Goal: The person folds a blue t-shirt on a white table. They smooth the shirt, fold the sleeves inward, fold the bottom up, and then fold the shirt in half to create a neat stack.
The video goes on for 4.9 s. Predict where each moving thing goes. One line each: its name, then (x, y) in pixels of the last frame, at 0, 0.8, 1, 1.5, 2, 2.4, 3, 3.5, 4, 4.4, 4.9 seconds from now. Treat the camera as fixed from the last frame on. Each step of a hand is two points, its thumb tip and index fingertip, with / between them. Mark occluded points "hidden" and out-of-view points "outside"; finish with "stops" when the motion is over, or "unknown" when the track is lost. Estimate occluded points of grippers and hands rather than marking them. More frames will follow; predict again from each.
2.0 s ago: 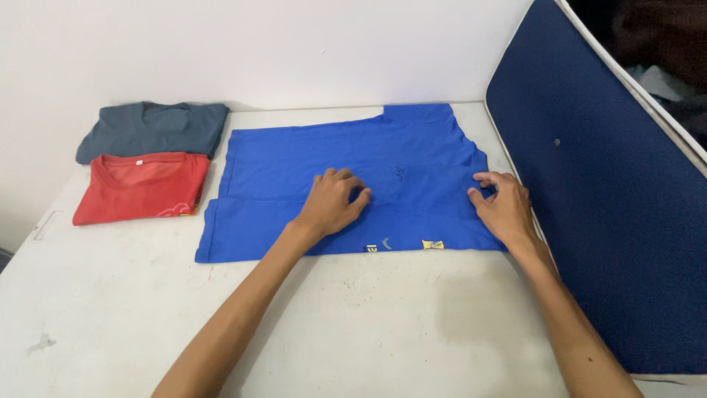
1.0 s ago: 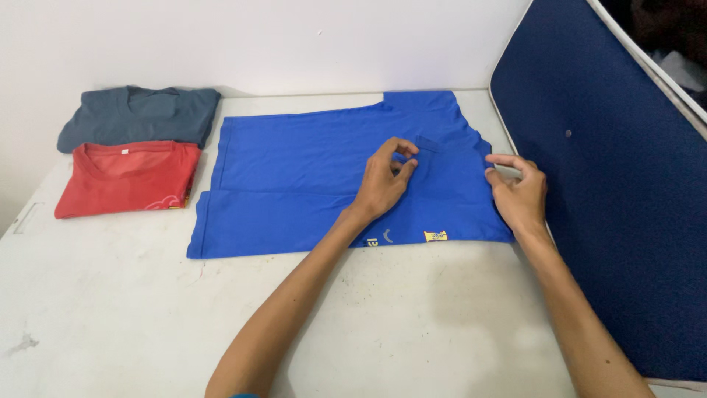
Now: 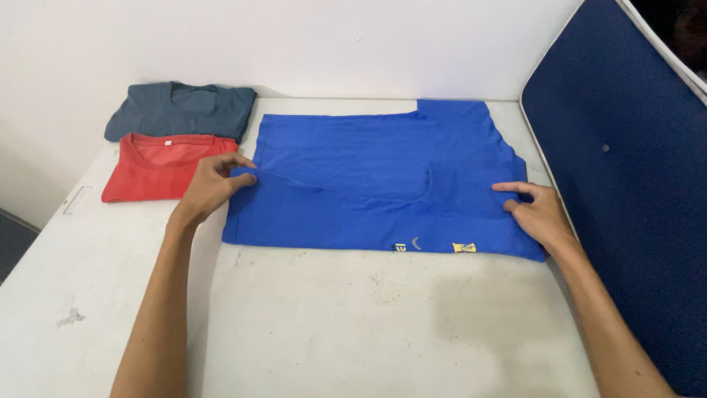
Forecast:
left hand: (254, 180)/(253, 170) (244, 190)/(261, 175) (258, 207)/(263, 176) (258, 236)/(264, 183) (257, 232)/(264, 175) (251, 218)/(254, 166) (243, 229)/(251, 167) (261, 240)/(253, 173) (343, 228)/(341, 195) (342, 227)/(336, 192) (328, 226)/(309, 181)
right hand: (506, 209)/(495, 192) (500, 191)/(501, 163) (489, 199)/(492, 169) (493, 193)/(507, 155) (493, 201)/(508, 161) (519, 193)/(525, 172) (528, 233)/(513, 197) (522, 233)/(516, 195) (363, 213)/(356, 191) (372, 217)/(375, 179) (465, 216)/(478, 182)

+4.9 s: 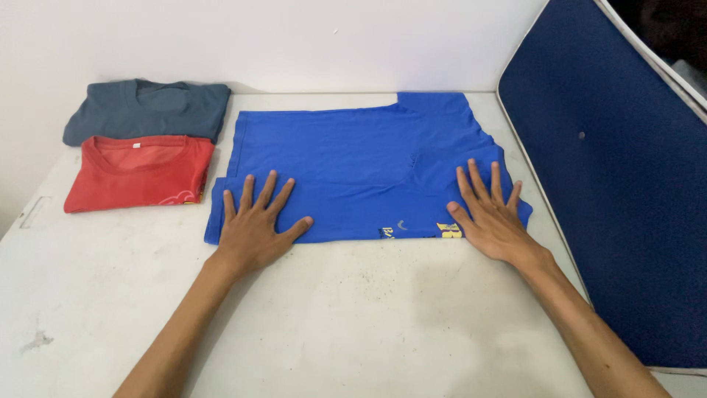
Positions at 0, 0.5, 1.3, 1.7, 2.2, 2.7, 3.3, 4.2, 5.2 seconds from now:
left hand: (311, 223)/(289, 178) (311, 232)/(276, 179) (309, 232)/(277, 181) (321, 227)/(302, 185) (290, 215)/(264, 173) (289, 216)/(264, 172) (301, 212)/(284, 177) (411, 151)/(406, 149) (422, 171)/(419, 154)
right hand: (448, 206)/(459, 171) (488, 202)/(499, 205) (496, 182)/(505, 176) (341, 220)/(331, 192) (405, 219)/(400, 187) (449, 195)/(462, 163) (460, 199)/(493, 158) (481, 184)/(484, 155) (447, 198)/(446, 173)

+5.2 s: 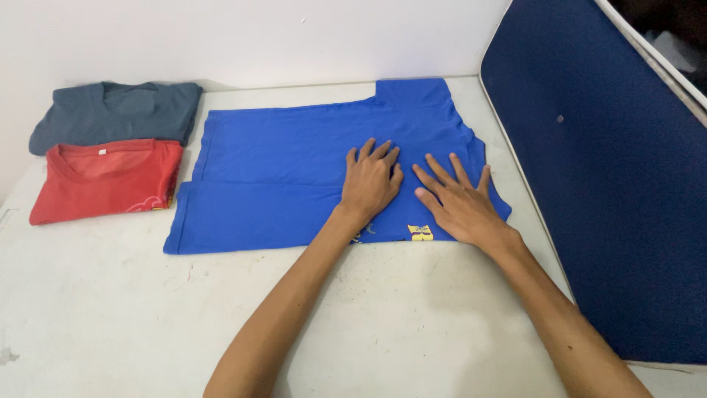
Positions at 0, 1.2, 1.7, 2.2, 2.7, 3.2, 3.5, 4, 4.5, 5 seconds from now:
left hand: (397, 167)/(394, 150) (393, 168)/(383, 163) (390, 166)/(394, 164) (388, 187)/(392, 183) (388, 199)/(397, 183) (386, 198)/(394, 183) (391, 199)/(396, 182) (404, 187)/(399, 171) (417, 216)/(409, 176) (419, 218)/(389, 168)
right hand: (422, 195)/(422, 169) (465, 173)/(465, 166) (462, 175)/(470, 163) (484, 165)/(474, 165) (460, 195)/(458, 176) (456, 207)/(456, 181) (461, 187)/(456, 175) (452, 180)/(447, 170) (433, 194)/(437, 167) (420, 200)/(418, 173)

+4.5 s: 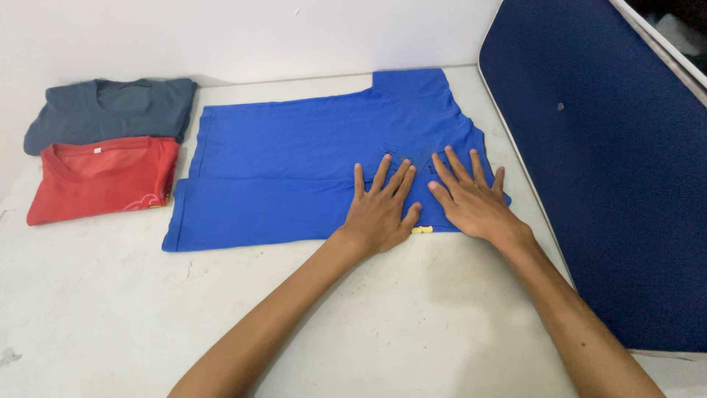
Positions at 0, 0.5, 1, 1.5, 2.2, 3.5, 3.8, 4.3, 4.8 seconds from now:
bright blue t-shirt: (337, 167) (337, 167) (337, 167) (337, 167) (343, 183) (357, 185) (363, 184) (359, 185) (364, 179)
left hand: (417, 209)/(409, 168) (419, 211)/(389, 160) (346, 203)/(334, 163) (241, 185)/(219, 156) (266, 190)/(251, 160) (242, 143)/(209, 121) (244, 144)/(218, 120) (219, 130)/(201, 110) (226, 106)/(214, 100)
right hand: (434, 186)/(437, 159) (420, 192)/(418, 165) (420, 197)/(418, 170) (418, 200)/(424, 171) (413, 183)/(424, 150) (430, 136)/(441, 113) (441, 113)/(456, 102) (456, 88)/(467, 80) (458, 84)/(460, 71)

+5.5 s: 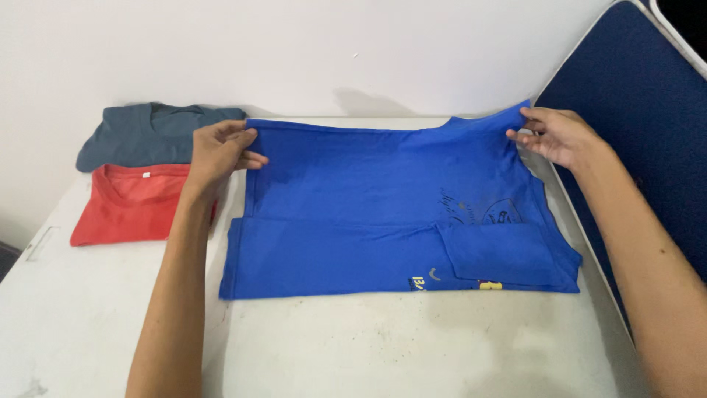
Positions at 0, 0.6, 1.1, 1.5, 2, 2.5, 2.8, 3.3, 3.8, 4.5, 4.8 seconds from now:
bright blue t-shirt: (395, 208) (396, 237) (397, 238) (395, 237) (397, 241) (398, 240) (396, 243) (395, 243) (397, 242) (394, 241) (393, 233)
left hand: (251, 129)/(252, 127) (249, 188)/(244, 187) (250, 210)/(231, 185) (248, 199)/(233, 181) (246, 210)/(262, 189) (238, 220)/(254, 192) (238, 221)/(256, 192) (236, 218)/(256, 191) (248, 213)/(254, 181) (353, 218)/(346, 189) (332, 203)/(324, 172)
right hand: (525, 112)/(526, 117) (527, 191)/(533, 196) (555, 185)/(527, 193) (537, 200)/(538, 202) (520, 217)/(519, 195) (535, 210)/(528, 190) (523, 219)/(522, 193) (516, 215)/(523, 185) (524, 211)/(539, 194) (385, 222)/(385, 196) (382, 216)/(388, 187)

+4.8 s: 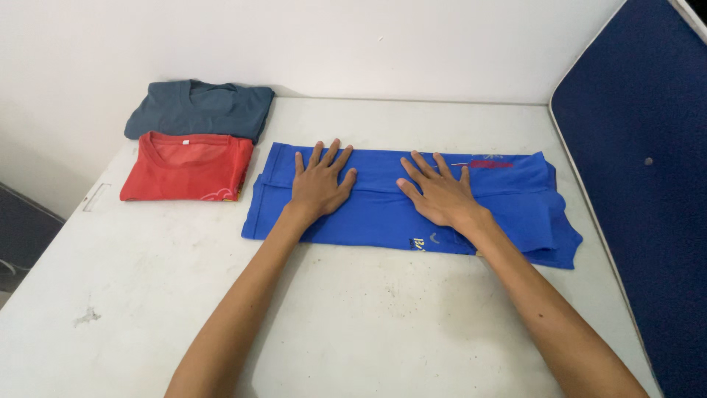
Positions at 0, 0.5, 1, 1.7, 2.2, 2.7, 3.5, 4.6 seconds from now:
bright blue t-shirt: (410, 200) (408, 202) (408, 199) (408, 199) (408, 199) (408, 199) (408, 199) (410, 186)
left hand: (354, 173)/(347, 145) (328, 161)/(304, 137) (331, 161)/(310, 136) (328, 161)/(306, 137) (329, 163)/(306, 139) (387, 175)/(377, 152) (370, 178)/(347, 145) (420, 166)/(416, 165)
right hand: (400, 184)/(406, 160) (427, 182)/(435, 157) (340, 179)/(344, 156) (482, 174)/(494, 153) (529, 159)/(539, 146) (464, 168)/(469, 152) (474, 185)/(482, 161) (516, 176)/(521, 172)

